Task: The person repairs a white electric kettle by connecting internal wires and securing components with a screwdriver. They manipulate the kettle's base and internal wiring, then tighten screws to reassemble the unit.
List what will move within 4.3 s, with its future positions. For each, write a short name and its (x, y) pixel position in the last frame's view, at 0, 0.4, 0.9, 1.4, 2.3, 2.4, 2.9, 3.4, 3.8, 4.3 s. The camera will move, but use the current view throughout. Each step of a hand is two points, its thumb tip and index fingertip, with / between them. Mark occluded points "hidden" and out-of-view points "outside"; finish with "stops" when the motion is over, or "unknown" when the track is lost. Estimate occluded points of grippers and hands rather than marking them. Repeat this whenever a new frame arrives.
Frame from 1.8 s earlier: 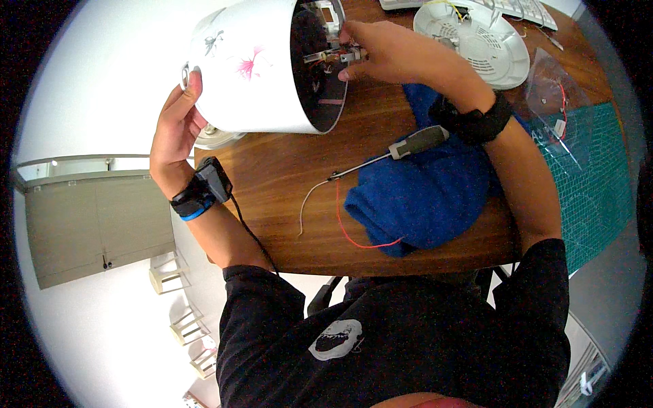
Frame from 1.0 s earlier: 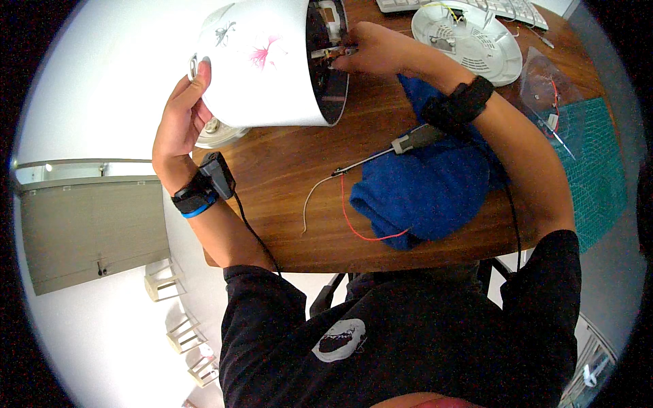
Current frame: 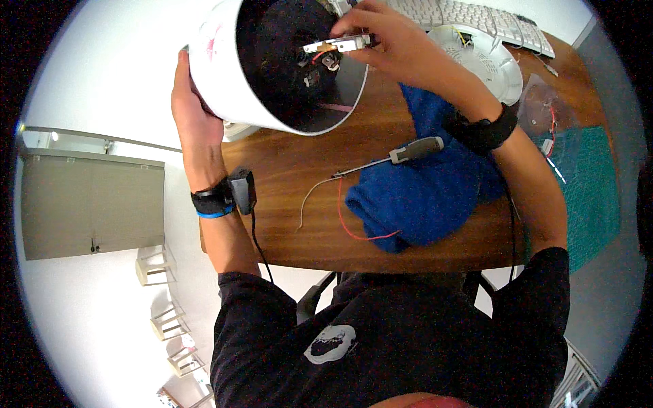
white kettle body with flower print: (276, 56) (284, 51) (291, 51) (293, 54) (292, 59) (295, 57) (296, 59) (300, 58) (298, 60) (295, 59)
metal switch lever assembly with wires: (340, 45) (344, 43) (355, 56) (366, 55) (371, 61) (374, 60) (366, 55) (366, 45) (366, 46) (358, 36)
left hand: (181, 57)/(199, 41) (185, 57)/(207, 39) (198, 50)/(219, 34) (201, 45)/(223, 31) (189, 49)/(211, 30) (197, 47)/(217, 30) (193, 45)/(220, 28) (207, 42)/(230, 25) (201, 44)/(231, 32) (199, 44)/(228, 35)
right hand: (354, 50)/(346, 32) (363, 40)/(374, 47) (357, 72)/(352, 60) (362, 68)/(360, 51) (369, 71)/(357, 50) (372, 69)/(358, 45) (357, 83)/(357, 38) (340, 65)/(352, 43) (351, 59)/(349, 43) (375, 34)/(380, 4)

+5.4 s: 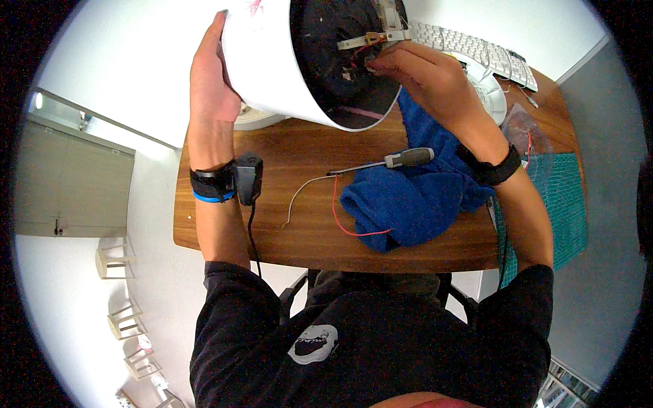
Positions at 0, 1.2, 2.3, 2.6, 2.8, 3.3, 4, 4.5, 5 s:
white kettle body with flower print: (313, 55) (317, 60) (325, 64) (325, 68) (328, 71) (323, 66) (321, 61) (324, 62) (331, 76)
metal switch lever assembly with wires: (375, 40) (381, 39) (392, 43) (394, 47) (395, 49) (398, 52) (382, 41) (373, 48) (392, 90)
left hand: (215, 24)/(234, 12) (214, 23)/(231, 9) (222, 12)/(251, 1) (226, 9)/outside (224, 11)/outside (219, 14)/outside (221, 30)/(245, 20) (238, 34)/(259, 26) (290, 33)/(297, 37)
right hand: (394, 72)/(379, 62) (402, 74)/(387, 65) (398, 79)/(394, 73) (413, 84)/(393, 73) (416, 88)/(394, 77) (403, 89)/(389, 77) (411, 66)/(404, 50) (388, 75)/(371, 27) (391, 93)/(386, 76)

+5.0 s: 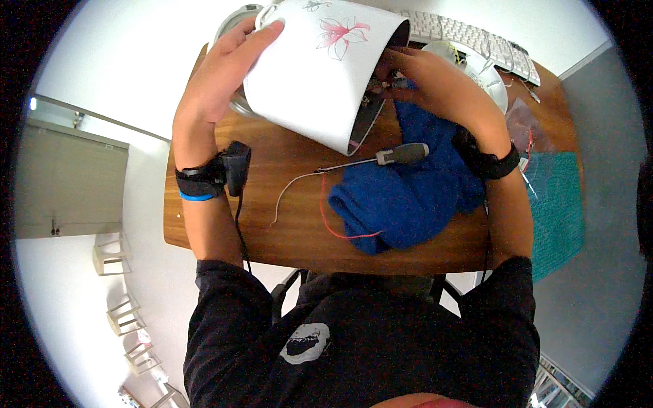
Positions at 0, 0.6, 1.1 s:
white kettle body with flower print: (321, 67) (314, 60) (296, 65)
metal switch lever assembly with wires: (388, 82) (397, 58) (414, 59)
left hand: (275, 23)/(285, 26) (260, 55)/(262, 49) (244, 93)/(249, 68)
right hand: (386, 85)/(381, 67) (408, 58)/(403, 44) (413, 56)/(417, 47)

